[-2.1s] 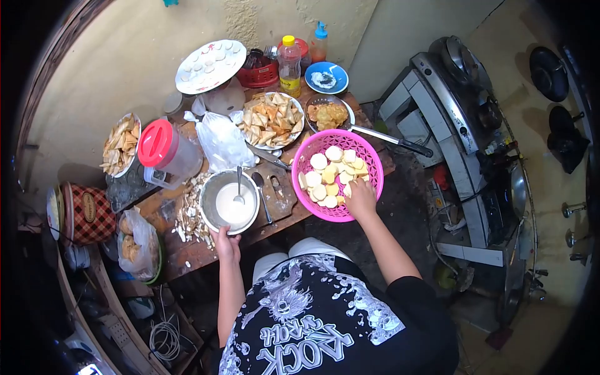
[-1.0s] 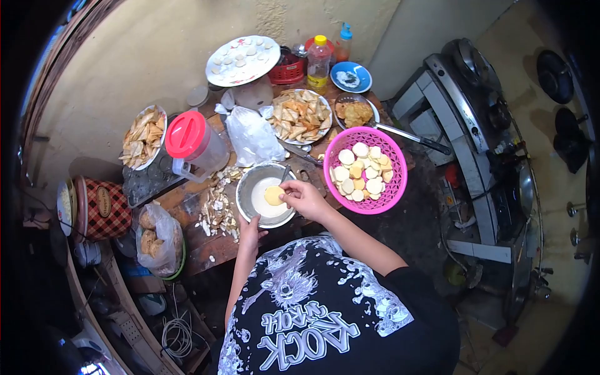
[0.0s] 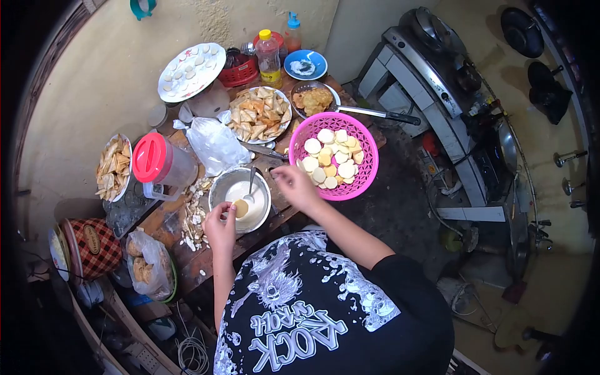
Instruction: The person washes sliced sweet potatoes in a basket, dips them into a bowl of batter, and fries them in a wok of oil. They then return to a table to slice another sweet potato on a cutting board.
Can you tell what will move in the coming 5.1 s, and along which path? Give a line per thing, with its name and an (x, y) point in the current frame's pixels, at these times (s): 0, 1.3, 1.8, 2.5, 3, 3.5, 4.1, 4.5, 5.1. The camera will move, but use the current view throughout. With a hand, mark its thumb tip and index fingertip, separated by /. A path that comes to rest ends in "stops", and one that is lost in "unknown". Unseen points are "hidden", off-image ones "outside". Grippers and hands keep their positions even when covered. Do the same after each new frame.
round sweet potato slice: hidden (348, 160) (277, 196) (244, 203) stops
round sweet potato slice: hidden hidden hidden hidden (317, 162) (230, 201) (233, 194) stops
left hand: (233, 207)/(230, 207) (240, 214)/(237, 213) (263, 206)/(257, 198) (238, 212)/(227, 200) (233, 213)/(226, 203) (231, 205)/(221, 196) (229, 210)/(207, 196) (226, 214)/(204, 201) (226, 217)/(204, 204)
right hand: (279, 180)/(278, 173) (342, 152)/(343, 147) (289, 197)/(288, 190) (328, 176)/(334, 165) (317, 164)/(318, 159) (306, 180)/(305, 174) (329, 166)/(331, 157) (308, 167)/(307, 157) (325, 161)/(331, 149)

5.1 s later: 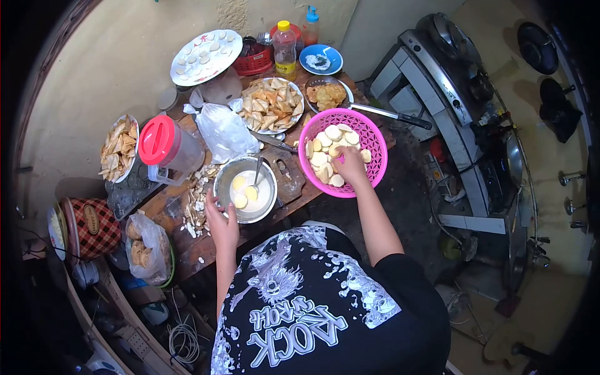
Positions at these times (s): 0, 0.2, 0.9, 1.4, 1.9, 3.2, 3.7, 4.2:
batter-coated metal spoon: (256, 174) (256, 174) (256, 174) (256, 174) (250, 179) (240, 199) (236, 194) (244, 193)
round sweet potato slice: hidden hidden (349, 144) (284, 174) (246, 197) hidden hidden hidden
left hand: (230, 206)/(209, 190) (233, 206)/(212, 190) (235, 204)/(216, 188) (228, 207)/(210, 195) (230, 213)/(212, 205) (229, 214)/(216, 204) stops
right hand: (335, 157)/(341, 145) (343, 148)/(350, 137) (347, 149)/(351, 141) (292, 169)/(291, 170) (251, 174)/(257, 164) (247, 191)/(245, 189) (246, 192)/(242, 190) (246, 180)/(248, 184)

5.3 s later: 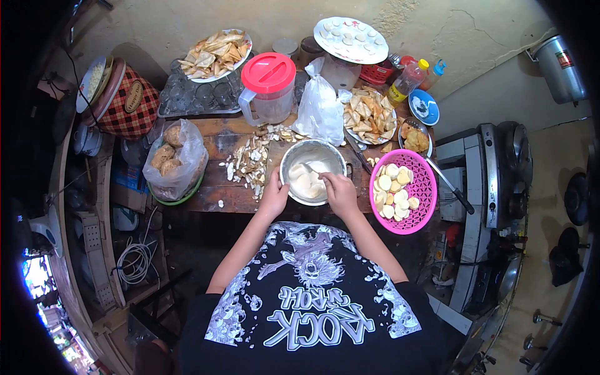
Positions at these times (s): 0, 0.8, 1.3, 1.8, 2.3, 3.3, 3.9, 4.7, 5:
batter-coated metal spoon: (312, 171) (328, 170) (322, 172) (317, 173) (311, 167) (316, 177) (318, 180) (312, 184) (317, 184)
right hand: (328, 178)/(325, 175) (334, 171)/(335, 169) (332, 168)/(331, 168) (330, 176)/(327, 173) (315, 172)/(311, 169) (332, 175)/(327, 177) (329, 179)/(328, 179) (322, 185)/(322, 183) (326, 185)/(326, 185)

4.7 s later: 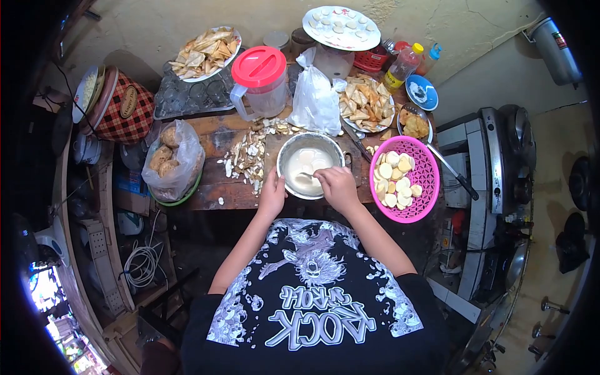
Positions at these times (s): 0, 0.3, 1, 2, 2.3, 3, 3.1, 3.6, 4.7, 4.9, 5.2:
metal batter bowl: (310, 165) (310, 166) (309, 166) (296, 164) (254, 160) (223, 140) (222, 137) (223, 129) stops
batter-coated metal spoon: (308, 175) (315, 175) (315, 166) (237, 121) stops
left hand: (282, 176)/(278, 166) (283, 177)/(280, 168) (283, 178)/(279, 169) (277, 182)/(281, 180) (243, 184)/(251, 180) (229, 164)/(233, 158) (228, 160)/(232, 154) (227, 147)/(231, 144) (240, 171)/(243, 169) stops
right hand: (320, 176)/(319, 174) (324, 176)/(324, 175) (322, 174)/(322, 172) (346, 169)/(352, 159) (348, 177)/(350, 169) (342, 187)/(345, 178) (342, 188)/(345, 179) (340, 193)/(343, 183) (331, 175)/(338, 179) (331, 175)/(339, 175) (338, 172)/(343, 173)

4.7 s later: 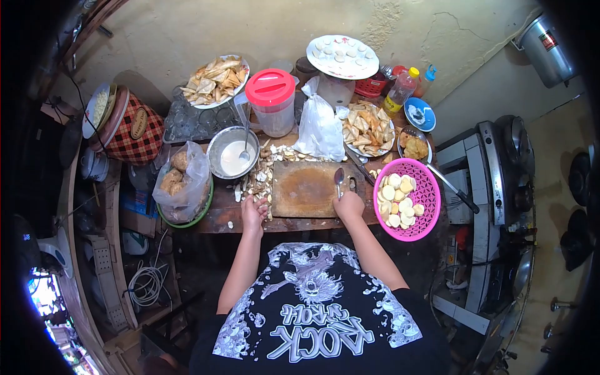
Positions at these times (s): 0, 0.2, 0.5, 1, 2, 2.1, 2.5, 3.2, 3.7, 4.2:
clean metal spoon: (338, 185) (341, 187) (344, 185) (386, 188) (417, 199) (416, 196) (409, 196) hidden hidden hidden
left hand: (250, 195)/(253, 194) (250, 198)/(254, 195) (252, 197)/(256, 194) (257, 195)/(261, 191) (269, 194)/(274, 190) (267, 196)/(270, 192) (238, 207)/(236, 200) (179, 200)/(180, 200) (179, 209)/(180, 204) (167, 202)/(161, 195)
right hand: (336, 199)/(343, 202) (337, 199)/(344, 198) (343, 196)/(348, 197) (384, 198)/(385, 197) (424, 206)/(427, 204) (418, 200)/(421, 201) (375, 184)/(376, 180) (286, 196)/(287, 192) (220, 200)/(217, 193) (189, 186)/(194, 172)

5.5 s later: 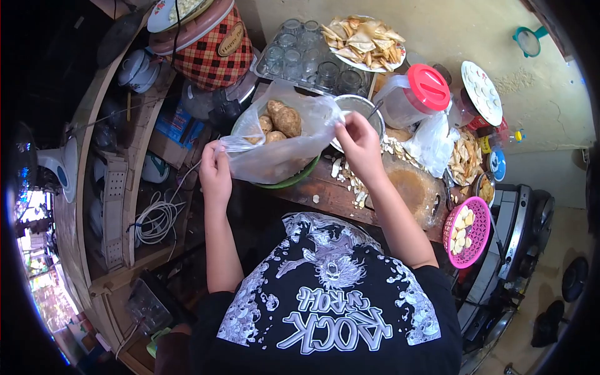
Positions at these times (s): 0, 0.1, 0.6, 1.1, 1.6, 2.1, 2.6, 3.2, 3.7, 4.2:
clear plastic bag of sweet potatoes: (279, 134) (281, 135) (281, 138) (284, 140) (287, 135) (299, 139) (291, 136) (303, 145) stops
long unpeeled sweet potato: hidden (300, 148) (300, 148) (304, 146) (315, 149) (291, 155) (308, 158) (281, 151) (414, 189) (418, 199)
left hand: (221, 151)/(225, 143) (227, 163)/(232, 148) (252, 168)/(238, 148) (306, 156)/(305, 144) (322, 156)/(309, 142) (301, 164)/(294, 145) (314, 165)/(312, 142) (263, 153)/(250, 141) (400, 184)/(393, 173) (401, 204)/(401, 190)
right hand: (336, 126)/(340, 128) (342, 136)/(346, 135) (342, 156)/(338, 150) (345, 170)/(333, 157) (350, 160)/(337, 148) (361, 153)/(351, 141) (329, 156)/(333, 153) (384, 179)/(386, 173) (441, 202)/(452, 195) (442, 197)/(447, 195)

